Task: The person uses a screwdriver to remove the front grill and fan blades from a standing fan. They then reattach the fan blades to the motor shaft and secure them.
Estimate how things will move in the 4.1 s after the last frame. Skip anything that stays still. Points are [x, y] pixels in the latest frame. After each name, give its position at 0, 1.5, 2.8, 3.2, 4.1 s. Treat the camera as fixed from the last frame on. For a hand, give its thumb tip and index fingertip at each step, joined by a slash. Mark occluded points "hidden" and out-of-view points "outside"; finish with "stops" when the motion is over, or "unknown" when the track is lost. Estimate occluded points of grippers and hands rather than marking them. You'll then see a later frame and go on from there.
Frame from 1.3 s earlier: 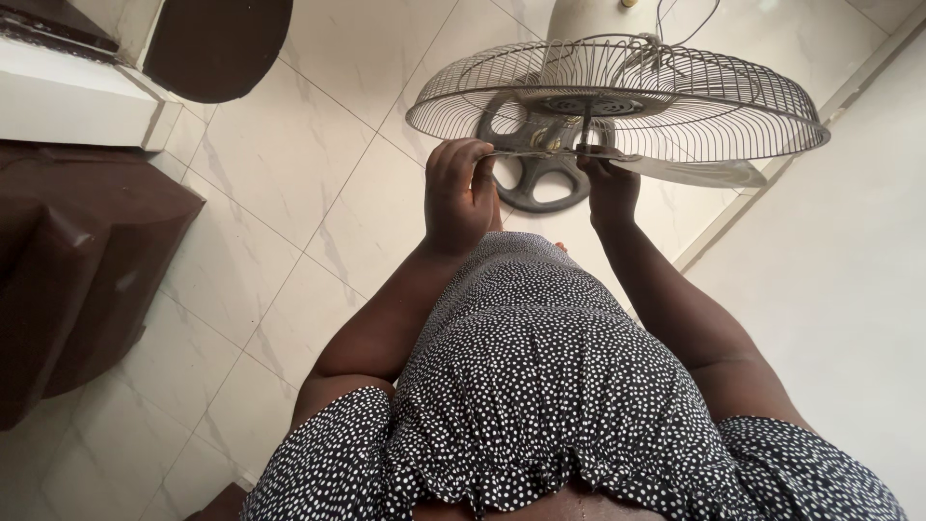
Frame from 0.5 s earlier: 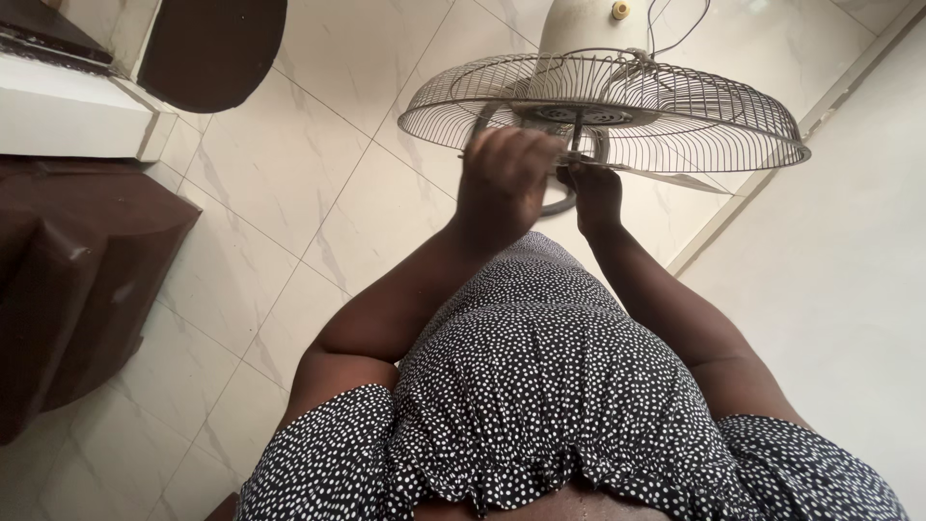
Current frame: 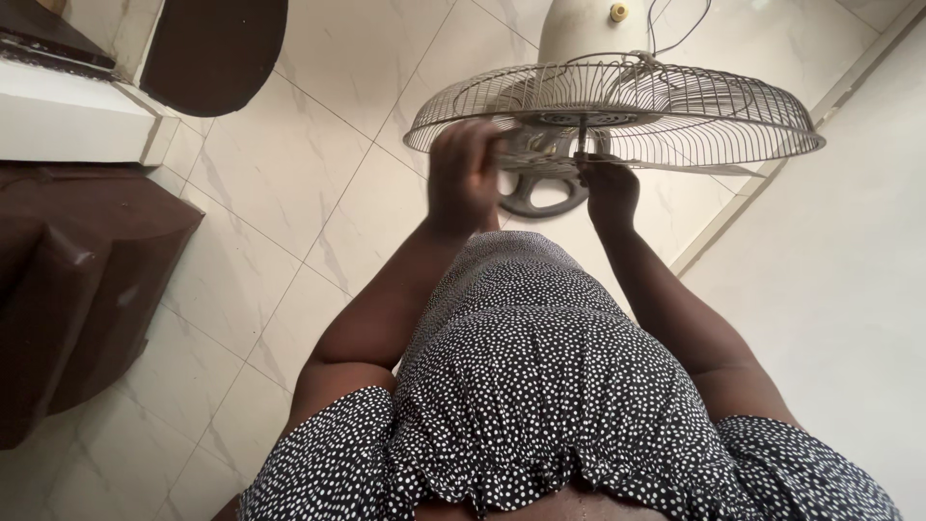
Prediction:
grey metal fan blades: [582, 159] [574, 164] [563, 146] [566, 146] [551, 118]
standing fan with wire rear grill: [586, 106] [586, 106] [565, 111] [567, 112] [562, 89]
left hand: [503, 142]/[498, 131] [574, 194]/[558, 160] [551, 145]/[561, 141] [566, 146]/[567, 151] [550, 130]/[547, 110]
right hand: [582, 163]/[579, 163] [580, 177]/[580, 172] [661, 128]/[665, 117] [663, 126]/[669, 113] [653, 101]/[656, 73]

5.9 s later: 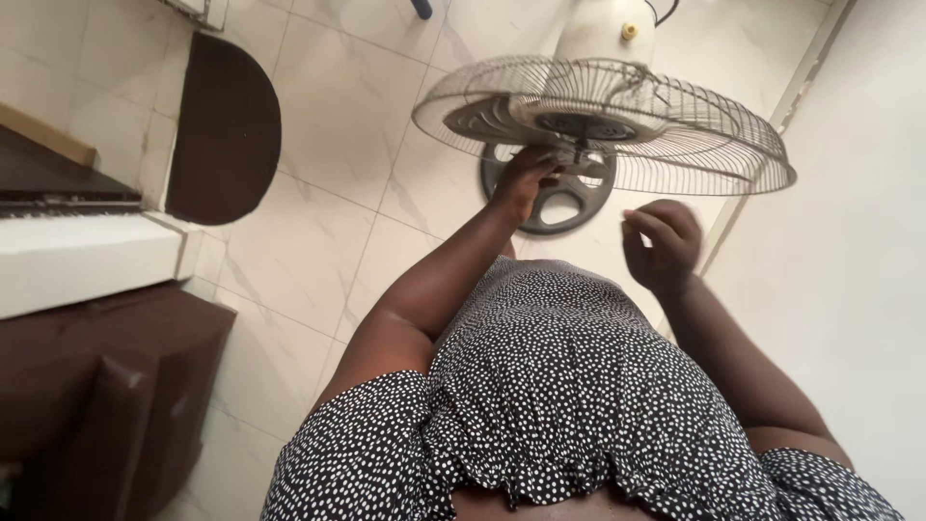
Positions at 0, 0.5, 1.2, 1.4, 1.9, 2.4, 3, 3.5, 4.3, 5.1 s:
left hand: [554, 159]/[556, 145] [568, 168]/[566, 145] [570, 171]/[568, 149] [571, 172]/[572, 153] [568, 173]/[565, 154] [569, 174]/[572, 161] [570, 175]/[573, 163] [568, 174]/[573, 161] [568, 172]/[573, 160] [559, 166]/[569, 163]
right hand: [628, 212]/[630, 211] [605, 170]/[603, 153] [596, 159]/[591, 156] [592, 163]/[592, 157] [592, 169]/[590, 161] [589, 168]/[587, 163] [589, 174]/[587, 168] [590, 172]/[588, 166] [589, 174]/[589, 162] [595, 166]/[586, 162]

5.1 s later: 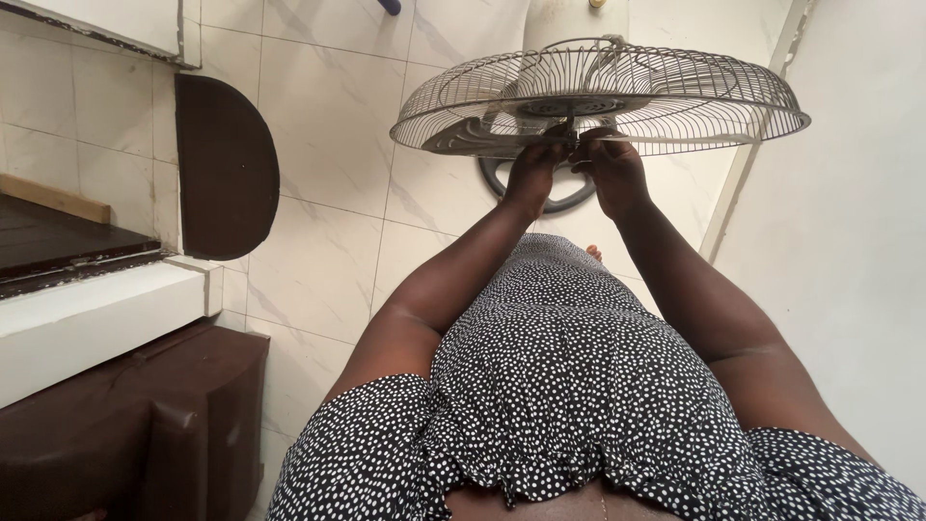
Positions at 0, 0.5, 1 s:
left hand: [557, 147]/[567, 141] [559, 145]/[568, 135] [558, 168]/[544, 134]
right hand: [594, 142]/[585, 139] [594, 140]/[583, 138] [593, 167]/[593, 140]

